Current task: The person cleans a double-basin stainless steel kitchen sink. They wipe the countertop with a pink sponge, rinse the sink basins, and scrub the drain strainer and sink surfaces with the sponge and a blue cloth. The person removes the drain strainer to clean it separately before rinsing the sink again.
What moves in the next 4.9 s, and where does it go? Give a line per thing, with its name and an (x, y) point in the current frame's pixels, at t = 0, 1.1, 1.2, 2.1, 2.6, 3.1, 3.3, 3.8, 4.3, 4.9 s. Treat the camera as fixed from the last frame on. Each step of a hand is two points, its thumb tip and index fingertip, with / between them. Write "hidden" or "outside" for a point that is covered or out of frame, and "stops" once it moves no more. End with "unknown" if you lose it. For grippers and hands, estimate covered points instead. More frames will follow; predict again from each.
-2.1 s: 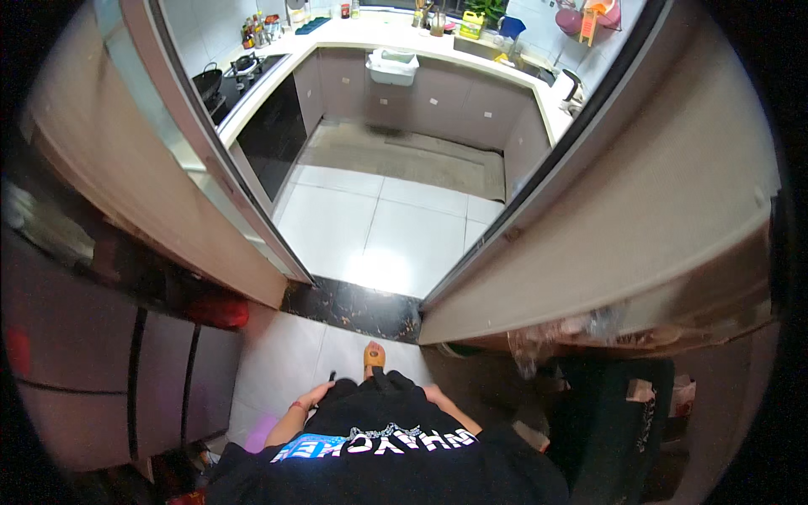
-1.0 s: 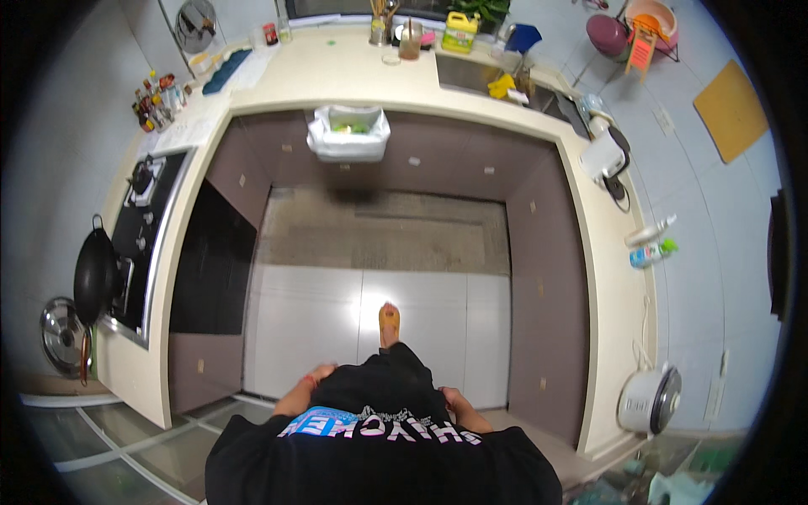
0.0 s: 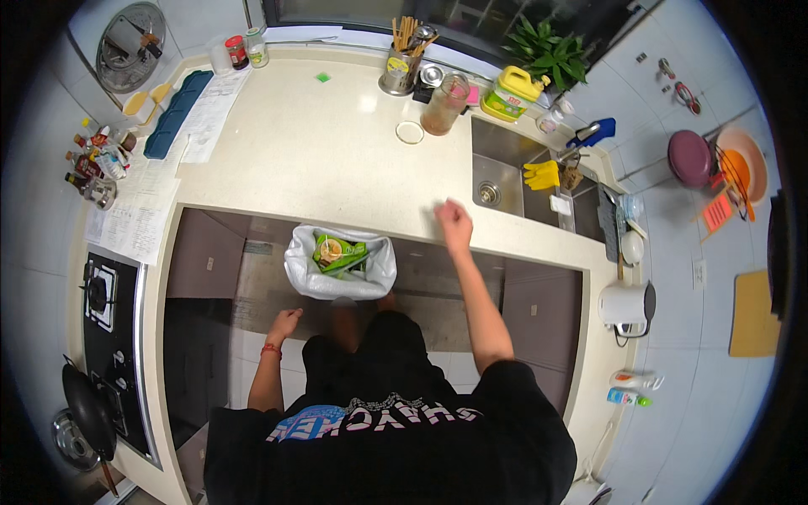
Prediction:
glass jar with brown contents: (444, 105) (411, 97) (409, 98) (353, 96) (281, 55) (272, 50) stops
round clear jar lid: (409, 131) (409, 131) (409, 131) (409, 131) (409, 131) (409, 131) (409, 131) (380, 136) (303, 68) (296, 68)
left hand: (301, 309)/(299, 319) (327, 189)/(312, 176) (326, 189)/(312, 176) (323, 200)/(310, 185) (326, 198)/(314, 183) (324, 193)/(314, 179) (324, 186)/(313, 174) stops
right hand: (435, 210)/(446, 201) (413, 120)/(420, 96) (411, 120)/(417, 96) (357, 118)/(362, 93) (278, 76)/(295, 56) (304, 80)/(316, 62) (394, 123)/(410, 108) (381, 157)/(392, 125) (299, 81)/(315, 57) (368, 201)/(371, 192)

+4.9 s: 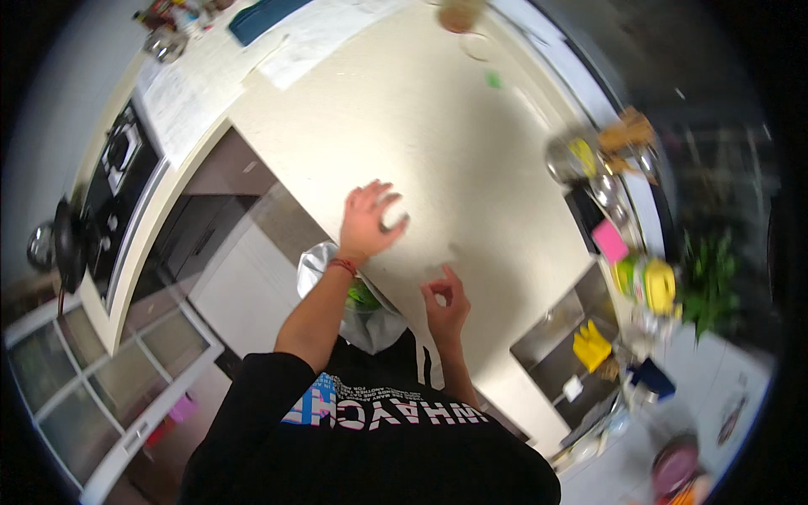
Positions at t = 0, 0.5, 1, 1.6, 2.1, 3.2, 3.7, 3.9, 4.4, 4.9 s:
white-framed sliding glass door: (101, 391) (101, 391) (101, 391) (101, 391) (101, 391) (95, 374) (103, 373) (106, 382) (114, 386) (121, 393)
left hand: (403, 218)/(396, 196) (414, 321)/(405, 326) (369, 369)/(361, 361) (375, 456)/(381, 455) (206, 426)/(201, 422) (166, 432)/(152, 427) (166, 433)/(157, 427) (165, 439)/(159, 434) (171, 439)/(167, 436) (177, 447)/(175, 446)
right hand: (425, 283)/(436, 276) (438, 429)/(438, 423) (349, 430)/(344, 424) (272, 383)/(275, 375) (343, 361)/(345, 359) (302, 402)/(306, 399) (302, 402)/(307, 399) (288, 397)/(293, 395) (280, 386)/(283, 384) (270, 379)/(276, 378)

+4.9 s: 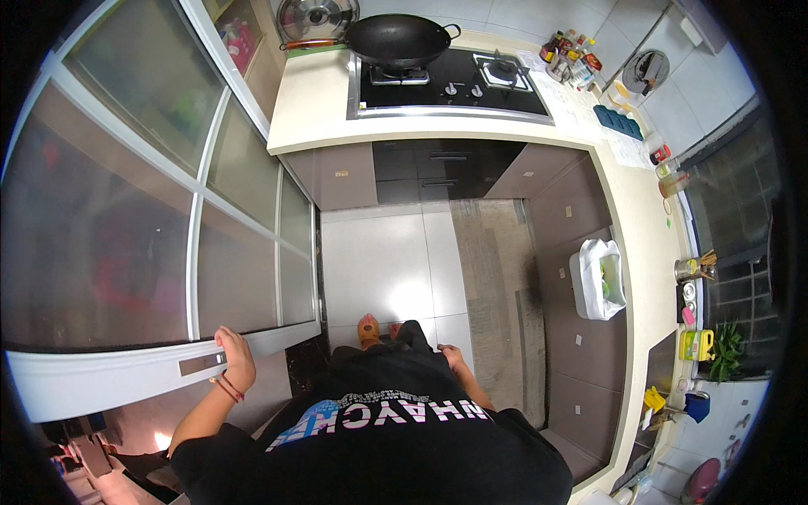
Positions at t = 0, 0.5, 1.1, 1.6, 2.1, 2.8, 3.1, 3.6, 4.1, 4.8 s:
white-framed sliding glass door: (177, 215) (188, 221) (191, 251) (706, 228) stops
pink sponge with dark scouring side: (688, 316) (688, 316) (688, 316) (688, 316) (688, 316) (688, 316) (688, 316) (688, 316) (683, 307) (683, 347)
left hand: (233, 352)/(226, 348) (236, 371)/(230, 366) (242, 395)/(239, 389) (294, 335)/(292, 340) (343, 299)/(334, 297) (490, 362)/(489, 354) (552, 370)/(547, 361) (621, 385)/(614, 381) (640, 363)/(633, 367) (702, 364)/(713, 334)
right hand: (436, 343)/(435, 346) (430, 329)/(430, 333) (429, 325)/(428, 328) (426, 328)/(426, 332) (396, 408)/(390, 412) (499, 409)/(492, 405) (561, 400)/(552, 398) (662, 402)/(660, 400) (689, 318)/(704, 314) (704, 364)/(717, 343)

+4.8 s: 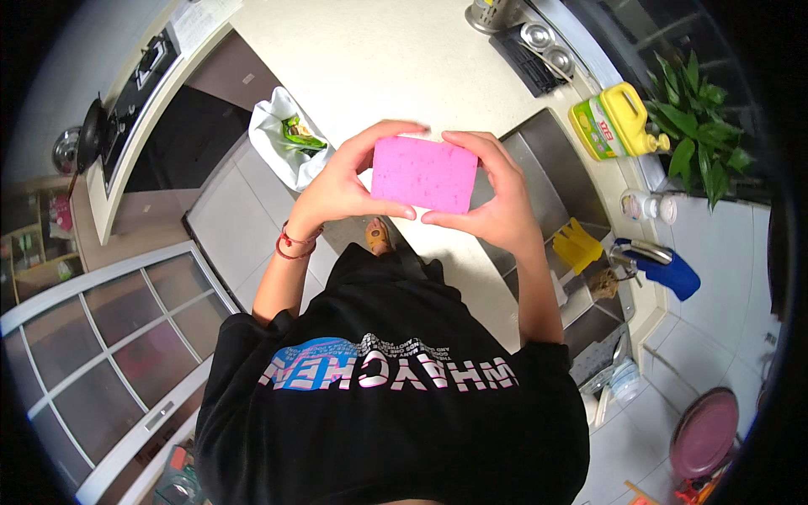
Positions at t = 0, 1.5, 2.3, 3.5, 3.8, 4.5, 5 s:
pink sponge with dark scouring side: (423, 174) (405, 158) (419, 103) (411, 76) (381, 93) (385, 154) (393, 189)
left hand: (413, 216)/(419, 124) (308, 144)/(307, 129) (346, 91)/(344, 72) (342, 89)/(343, 73) stops
right hand: (429, 211)/(446, 139) (376, 144)/(392, 131) (394, 87)/(404, 83) (387, 65)/(396, 57) (360, 88)/(364, 77) (379, 139)/(383, 135) (388, 181)/(392, 170)

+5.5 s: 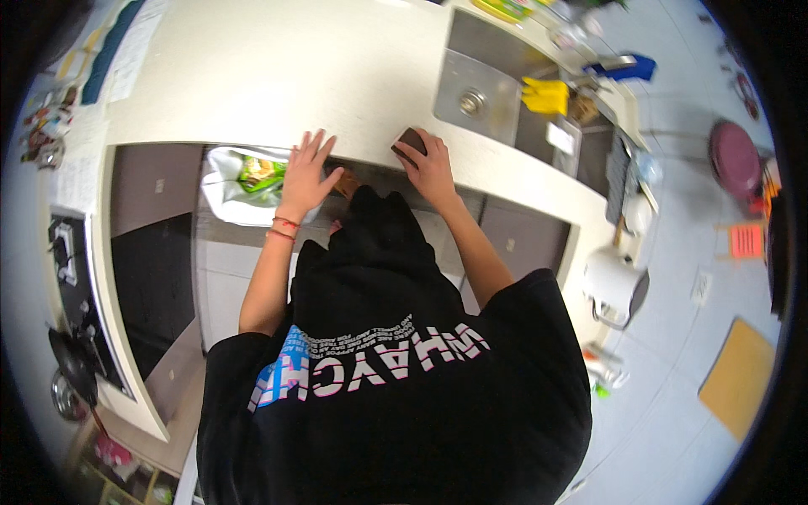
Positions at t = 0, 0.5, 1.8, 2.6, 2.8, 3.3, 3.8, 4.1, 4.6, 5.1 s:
pink sponge with dark scouring side: (409, 145) (408, 147) (504, 178) (485, 186) (507, 162) (510, 164) (502, 141) (507, 123) outside outside
right hand: (405, 157)/(400, 143) (401, 155)/(413, 137) (500, 187)/(499, 178) (485, 197)/(480, 189) (504, 170)/(502, 156) (504, 170)/(505, 161) (524, 141)/(506, 128) (518, 129)/(511, 118) (452, 7)/outside (487, 89)/(496, 76)

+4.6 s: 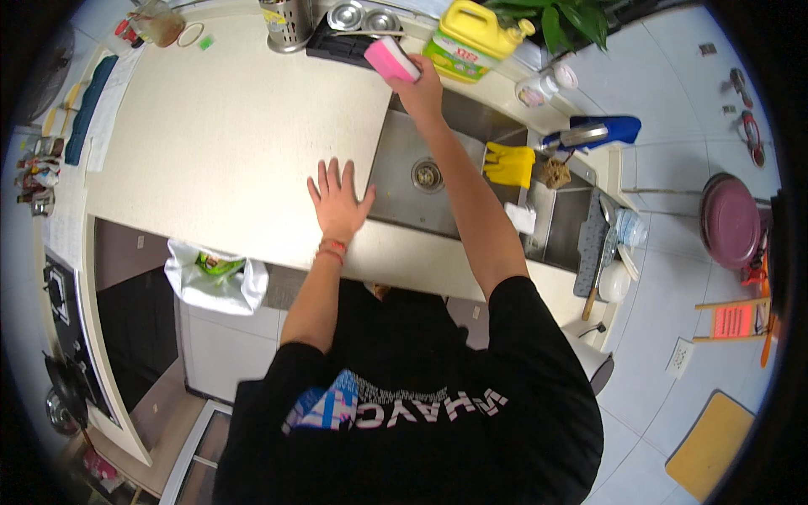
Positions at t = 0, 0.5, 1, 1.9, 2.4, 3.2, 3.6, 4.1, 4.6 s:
pink sponge with dark scouring side: (393, 61) (350, 43) (350, 43) hidden hidden hidden hidden hidden hidden
left hand: (371, 187)/(347, 163) (364, 188)/(341, 163) (354, 187)/(335, 161) (358, 202)/(338, 181) (363, 199)/(344, 179) (369, 199)/(350, 178) stops
right hand: (390, 78)/(405, 58) (432, 172)/(443, 156) (578, 161)/(577, 160) (563, 178)/(555, 175) (498, 150)/(480, 149) (405, 182)/(403, 189) (396, 205)/(379, 200) (429, 221)/(414, 218) (425, 188)/(423, 179)

